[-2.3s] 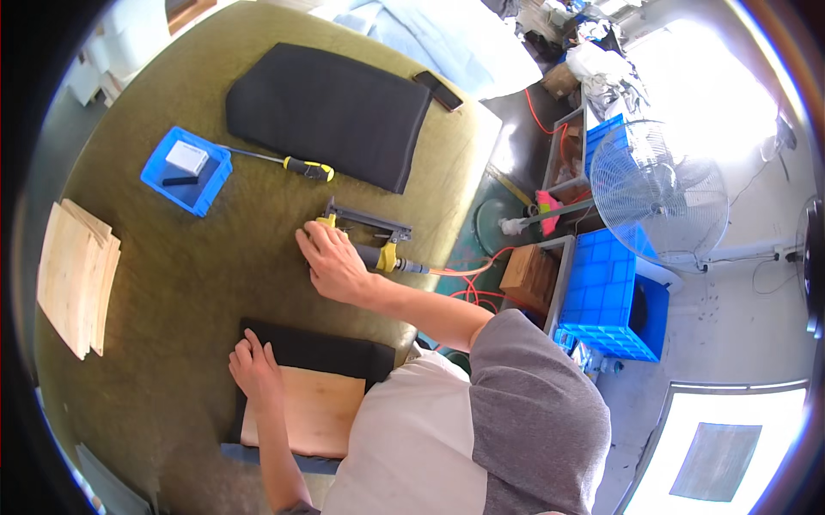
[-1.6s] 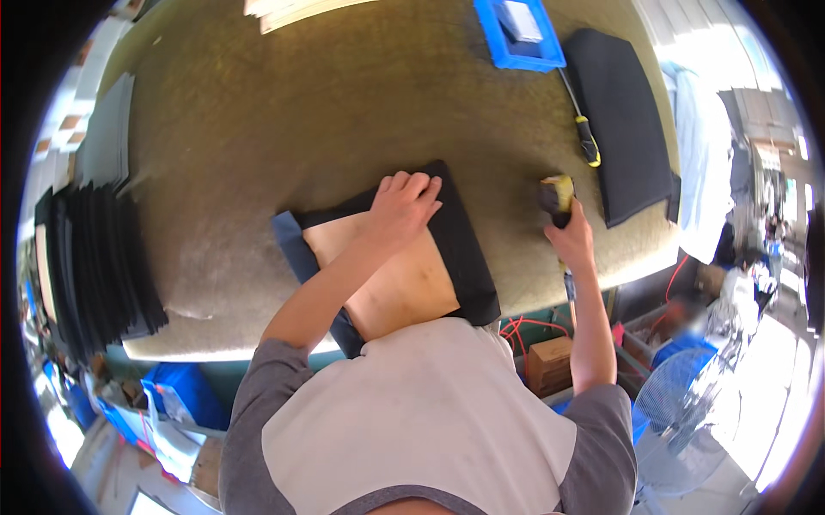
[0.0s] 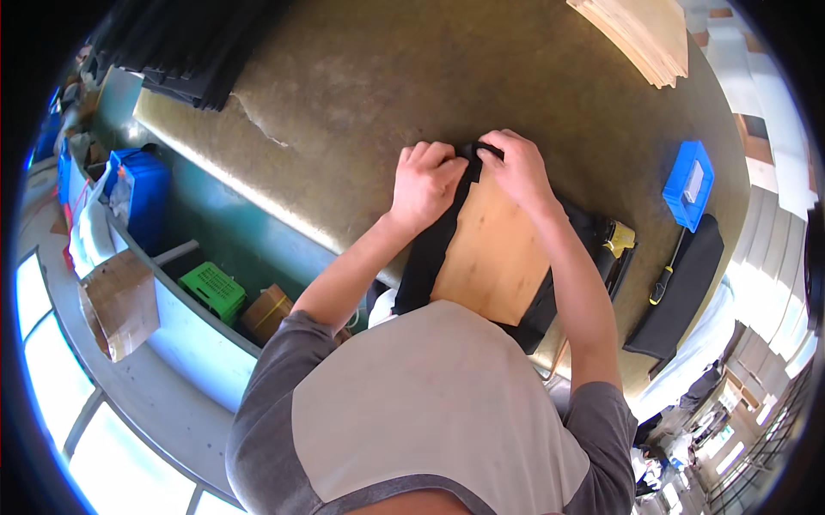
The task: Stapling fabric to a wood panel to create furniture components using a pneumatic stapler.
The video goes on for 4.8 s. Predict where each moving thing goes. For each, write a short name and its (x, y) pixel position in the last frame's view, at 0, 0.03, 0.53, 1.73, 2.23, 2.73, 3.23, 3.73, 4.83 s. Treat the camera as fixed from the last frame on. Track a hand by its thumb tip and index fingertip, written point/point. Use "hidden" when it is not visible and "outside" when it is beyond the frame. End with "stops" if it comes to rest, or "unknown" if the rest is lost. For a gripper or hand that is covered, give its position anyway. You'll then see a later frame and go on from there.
yellow and black pneumatic stapler: (611, 257) (611, 257) (611, 257) (530, 228) (511, 205) (565, 281) (552, 278) (584, 264) (594, 240)
wood panel wrapped in black fabric: (492, 251) (492, 252) (498, 264) (491, 266) (490, 269) (496, 262) stops
left hand: (457, 170)/(460, 162) (460, 176)/(463, 166) (445, 210)/(454, 194) (455, 213)/(463, 199) (457, 220)/(461, 204) (497, 213)/(512, 191) (522, 224)/(530, 215) (520, 242)/(530, 213) (497, 265)/(505, 242)
right hand: (481, 153)/(484, 147) (478, 152)/(480, 146) (465, 201)/(461, 184) (522, 240)/(520, 230) (505, 221)/(505, 220) (553, 297)/(556, 290) (548, 295)/(550, 281) (574, 275)/(573, 277) (581, 255)/(582, 250)

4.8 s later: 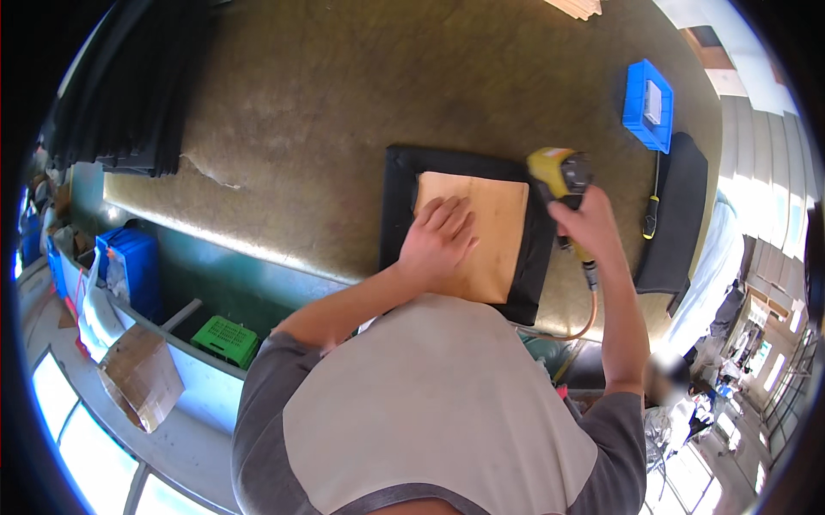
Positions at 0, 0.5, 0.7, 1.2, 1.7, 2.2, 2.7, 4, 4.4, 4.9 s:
yellow and black pneumatic stapler: (563, 191) (622, 198) (622, 198) (622, 198) (622, 198) (622, 198) (624, 191) (607, 224) (592, 207) (592, 207)
wood panel wrapped in black fabric: (468, 234) (450, 178) (434, 127) (462, 216) (469, 220) (465, 235) (464, 233) (479, 230) (467, 231) (470, 239)
left hand: (470, 242)/(471, 217) (446, 177)/(442, 143) (481, 167)/(481, 139) (478, 187)/(491, 167) (526, 155)/(520, 155) (520, 188)/(536, 183) (522, 218)/(536, 194) (484, 202)/(500, 181) (399, 158)/(406, 141) (435, 191)/(433, 168)
right hand: (553, 209)/(554, 204) (511, 188)/(533, 165) (454, 283)/(466, 273) (535, 158)/(542, 152) (550, 168)/(555, 165) (527, 207)/(532, 193) (599, 201)/(624, 184) (580, 233)/(587, 231) (453, 164)/(453, 145) (434, 148)/(427, 145)

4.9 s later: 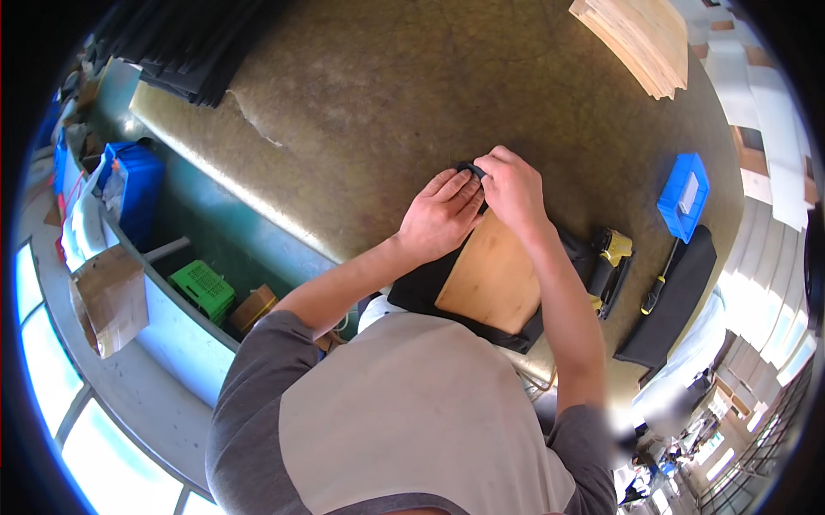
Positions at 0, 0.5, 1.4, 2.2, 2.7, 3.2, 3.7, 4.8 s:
yellow and black pneumatic stapler: (608, 270) (608, 270) (606, 282) (505, 232) (540, 273) (541, 304) (538, 303) (566, 285)
left hand: (474, 216)/(480, 194) (458, 221)/(473, 199) (456, 237)/(468, 221) (453, 248)/(466, 228) (458, 237)/(471, 219) (519, 234)/(541, 223) (501, 250)/(521, 241) (502, 265)/(520, 248)
right hand: (485, 174)/(480, 169) (468, 223)/(468, 204) (591, 280)/(601, 265) (501, 250)/(506, 241) (518, 292)/(524, 282) (526, 320)/(534, 305) (525, 322)/(532, 310) (550, 294)/(549, 289)

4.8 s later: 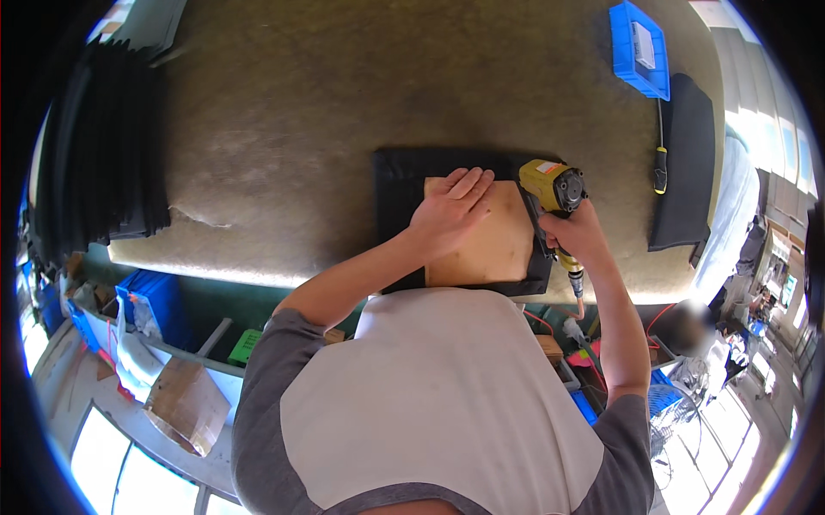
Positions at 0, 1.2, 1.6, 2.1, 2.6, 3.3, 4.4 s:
yellow and black pneumatic stapler: (552, 206) (391, 186) (392, 193) (414, 211) (582, 251) (621, 268) (616, 256)
wood panel wrapped in black fabric: (473, 230) (475, 230) (479, 231) (463, 243) (485, 233) (485, 233) (451, 195)
left hand: (482, 213)/(491, 189) (458, 216)/(458, 191) (452, 221)/(456, 197) (428, 263)/(428, 248) (381, 281)/(367, 264) (378, 285)/(393, 262) (497, 223)/(461, 174)
right hand: (543, 219)/(541, 214) (462, 186)/(458, 179) (455, 186)/(457, 178) (453, 191)/(458, 191) (565, 236)/(569, 232) (601, 237)/(605, 236) (591, 248)/(599, 247)

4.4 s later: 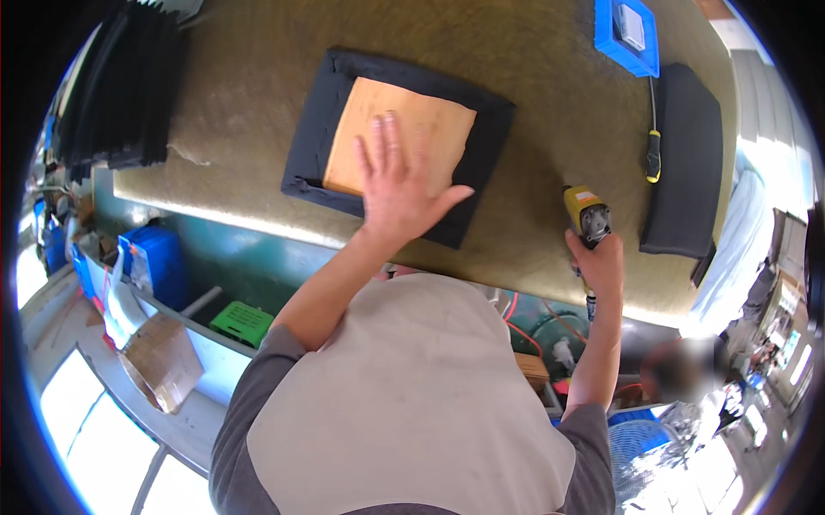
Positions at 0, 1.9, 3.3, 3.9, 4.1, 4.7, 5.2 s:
yellow and black pneumatic stapler: (588, 229) (556, 221) (556, 221) (578, 209) (581, 207) (637, 255) (637, 255)
wood panel wrapped in black fabric: (398, 142) (437, 145) hidden hidden hidden hidden hidden
left hand: (457, 187)/(419, 130) (357, 145)/(332, 136) unknown
right hand: (571, 235)/(582, 237) (500, 187)/(520, 164) (521, 42)/(512, 41) (557, 205)/(581, 180) (557, 209)/(574, 179) (645, 226)/(654, 227) (651, 215)/(657, 218)

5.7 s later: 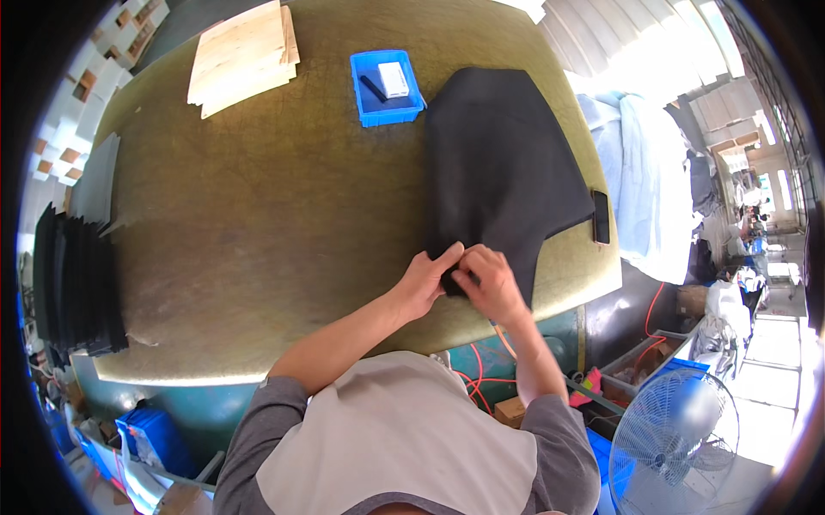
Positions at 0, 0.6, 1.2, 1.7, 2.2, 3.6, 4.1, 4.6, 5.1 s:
black fabric sheet: (500, 174) (411, 239) (227, 170) (300, 215) (300, 225) stops
bare plywood panel: (239, 49) (239, 49) (239, 49) (239, 49) (239, 49) outside (274, 65) (310, 222) (303, 217)
left hand: (457, 253)/(463, 258) (359, 231)/(368, 226) (184, 223)/(196, 212) (284, 307)/(275, 315) (385, 279)/(384, 254) (426, 293)/(422, 264) (423, 290)/(419, 264) (425, 312)/(423, 286) (426, 314)/(424, 288)
right hand: (461, 281)/(466, 269) (512, 270)/(497, 246) (408, 160)/(363, 146) (405, 270)/(386, 260) (405, 295)/(391, 269) outside (388, 35)/(384, 39) (401, 229)/(391, 234) (389, 227)/(381, 235)

